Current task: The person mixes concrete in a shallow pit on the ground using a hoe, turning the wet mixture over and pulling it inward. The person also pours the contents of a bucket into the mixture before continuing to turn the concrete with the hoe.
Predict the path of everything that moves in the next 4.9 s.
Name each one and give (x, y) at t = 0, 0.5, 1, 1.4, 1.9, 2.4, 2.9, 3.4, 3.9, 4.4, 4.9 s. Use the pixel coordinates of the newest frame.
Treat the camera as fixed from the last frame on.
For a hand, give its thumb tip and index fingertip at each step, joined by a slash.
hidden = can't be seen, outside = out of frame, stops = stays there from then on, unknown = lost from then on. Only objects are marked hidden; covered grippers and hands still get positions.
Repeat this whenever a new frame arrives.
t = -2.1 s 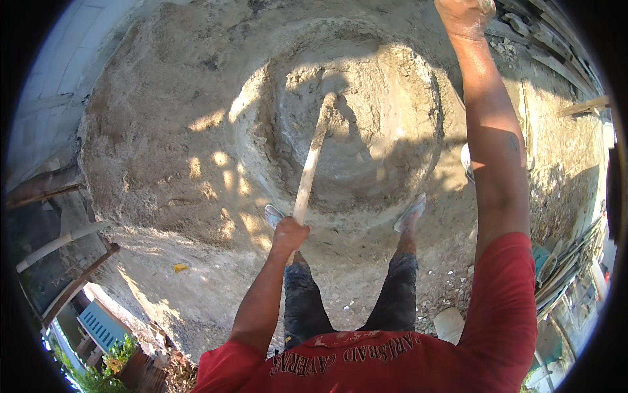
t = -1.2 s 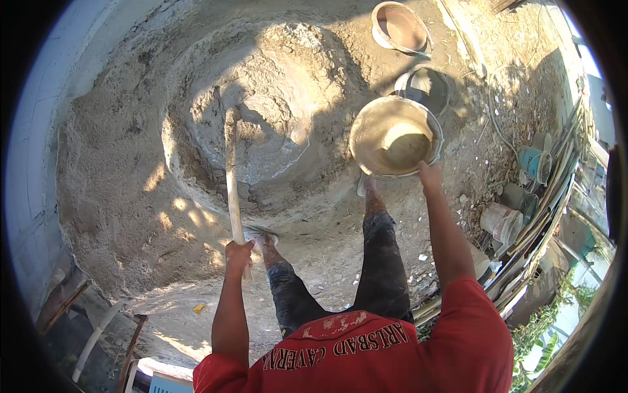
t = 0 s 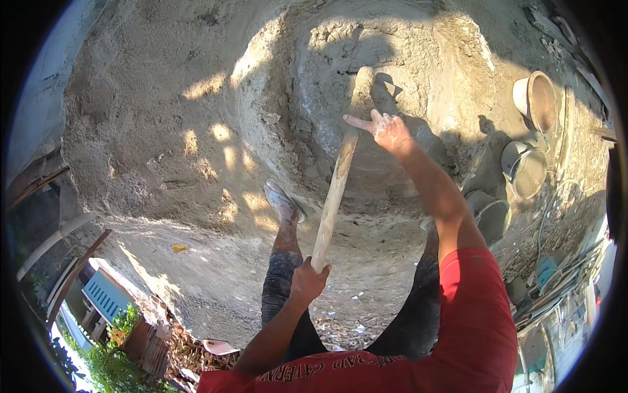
wooden-handled hoe: (344, 157) (355, 156) (383, 85) (372, 156) (417, 76) (409, 80) (398, 168) (384, 156) (417, 104) (346, 176) (375, 158)
left hand: (329, 267)/(315, 264) (340, 266)/(326, 266) (365, 250)/(355, 247) (403, 307)/(391, 308) (418, 208)/(402, 207) (379, 236)/(368, 230) (389, 327)/(378, 318) (331, 287)/(318, 276) (401, 256)/(393, 258) (260, 335)/(255, 322) (372, 310)/(362, 302)
right hand: (382, 120)/(348, 116) (402, 136)/(405, 136) (348, 151)/(360, 157) (362, 200)/(372, 198) (401, 88)/(404, 95) (381, 127)/(387, 135) (379, 222)/(387, 223) (359, 162)/(372, 174) (397, 117)/(414, 120) (310, 195)/(318, 198) (364, 171)/(366, 181)

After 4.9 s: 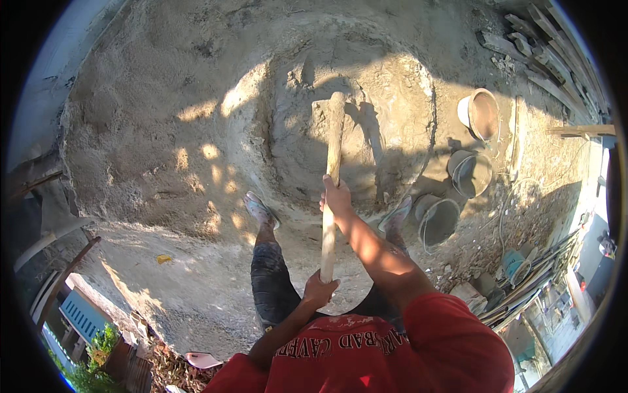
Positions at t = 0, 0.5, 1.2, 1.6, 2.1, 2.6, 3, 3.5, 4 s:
wooden-handled hoe: (333, 167) (351, 143) (460, 236) (477, 274) (431, 254) (379, 224) (369, 137) (347, 152) (424, 210)
left hand: (340, 280)/(331, 277) (353, 242)/(344, 246) (489, 324)/(478, 324) (457, 330)/(446, 328) (358, 254)/(360, 245) (318, 328)/(303, 319) (357, 250)/(349, 246) (314, 234)/(300, 228) (470, 306)/(461, 269)
right hand: (325, 177)/(327, 184) (341, 145)/(345, 153) (433, 202)/(431, 208) (474, 247)/(468, 252) (433, 243)/(431, 247) (359, 233)/(356, 238) (355, 145)/(362, 149) (335, 144)/(335, 149) (407, 173)/(406, 181)

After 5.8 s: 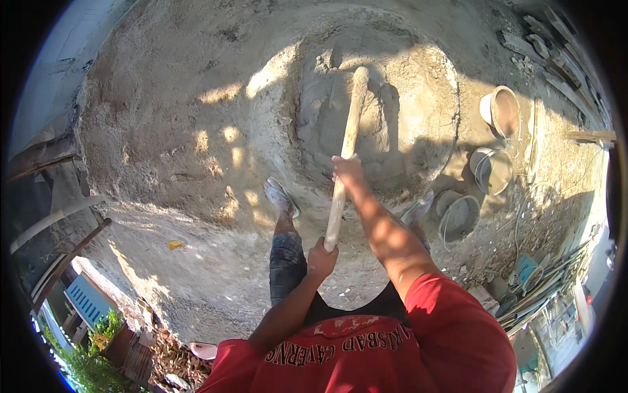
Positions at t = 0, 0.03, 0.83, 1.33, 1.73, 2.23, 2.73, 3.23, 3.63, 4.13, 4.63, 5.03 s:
wooden-handled hoe: (349, 142) (349, 137) (396, 101) (382, 143) (488, 194) (520, 256) (456, 259) (414, 228) (364, 142) (375, 127) (350, 161) (492, 196)
left hand: (337, 248)/(327, 245) (339, 243)/(329, 240) (410, 212)/(402, 207) (392, 217)/(389, 223) (538, 258)/(530, 264) (502, 341)/(491, 344) (395, 270)/(399, 257) (340, 327)/(327, 312) (363, 249)/(353, 246) (379, 212)/(375, 217) (384, 223)/(381, 228) (538, 292)/(529, 288)
right hand: (334, 157)/(337, 163) (335, 152)/(338, 158) (384, 109)/(387, 119) (371, 134)/(371, 140) (466, 164)/(460, 164) (500, 239)/(498, 242) (462, 248)/(460, 250) (390, 229)/(389, 233) (353, 150)/(358, 155) (365, 143)/(369, 142) (349, 146)/(346, 151) (465, 167)/(457, 172)

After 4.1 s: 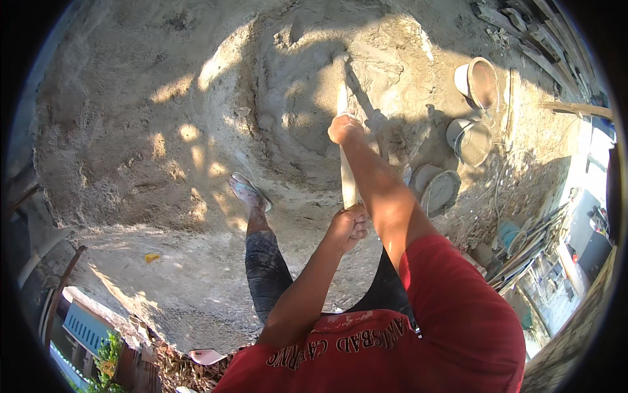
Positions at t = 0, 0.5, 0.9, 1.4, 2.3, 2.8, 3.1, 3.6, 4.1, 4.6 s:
wooden-handled hoe: (342, 110) (322, 159) (490, 187) (497, 188) (407, 113) (332, 112) (419, 132) (543, 205) (484, 175) (463, 177)
left hand: (359, 207)/(355, 212) (376, 237)/(372, 239) (540, 282)/(530, 277) (450, 260)/(446, 243) (387, 232)/(375, 226) (359, 208)/(352, 216) (475, 190)/(474, 196) (572, 267)/(567, 274) (436, 213)/(438, 194) (409, 267)/(396, 256)
right hand: (331, 128)/(336, 125) (316, 137)/(313, 143) (454, 151)/(445, 157) (489, 178)/(486, 180) (396, 122)/(394, 126) (318, 110)/(315, 116) (382, 109)/(375, 114) (515, 170)/(508, 171) (475, 167)/(474, 169) (444, 183)/(444, 186)

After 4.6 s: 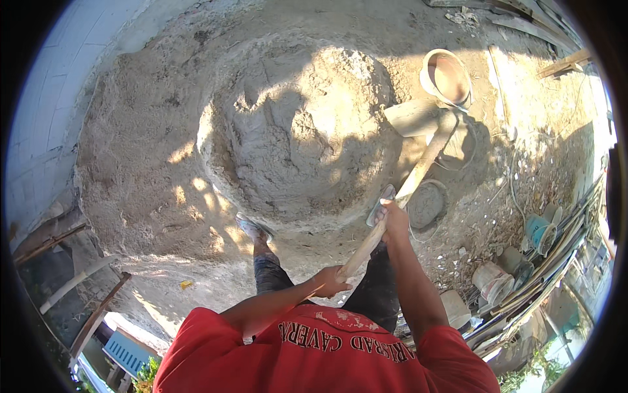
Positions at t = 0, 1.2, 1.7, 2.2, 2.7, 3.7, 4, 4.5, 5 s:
wooden-handled hoe: (407, 189) (285, 124) (269, 196) (310, 191) (481, 205) (376, 195) (265, 157) (249, 212) (393, 209)
left hand: (350, 284)/(345, 274) (315, 214)/(319, 211) (289, 255)/(290, 255) (378, 252)/(386, 253) (472, 296)/(472, 289) (327, 293)/(318, 277) (300, 242)/(301, 241) (273, 256)/(275, 256) (416, 294)/(408, 298)
right hand: (381, 199)/(384, 203) (282, 142)/(296, 130) (276, 205)/(283, 197) (316, 178)/(315, 185) (466, 176)/(462, 181) (347, 214)/(349, 217) (266, 176)/(274, 175) (251, 211)/(255, 209) (349, 192)/(346, 194)

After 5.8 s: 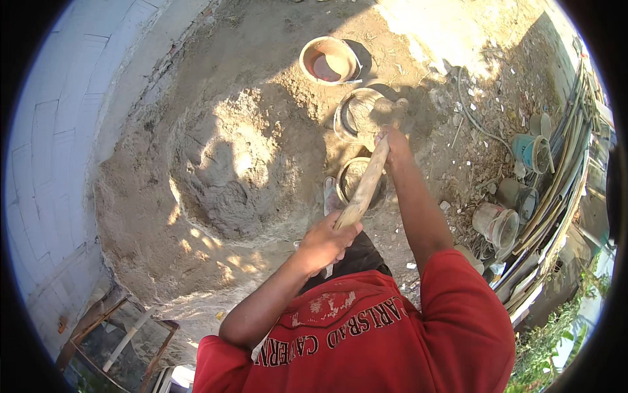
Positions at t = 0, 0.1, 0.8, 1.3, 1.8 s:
wooden-handled hoe: (381, 152) (378, 151) (387, 131) (408, 138) (319, 184)
left hand: (360, 227)/(355, 226) (346, 219)/(341, 215) (352, 188)/(344, 172) (388, 188)/(377, 183) (283, 272)/(291, 265)
right hand: (383, 126)/(383, 129) (387, 124)/(385, 127) (402, 107)/(399, 111) (415, 111)/(414, 115) (333, 136)/(325, 143)

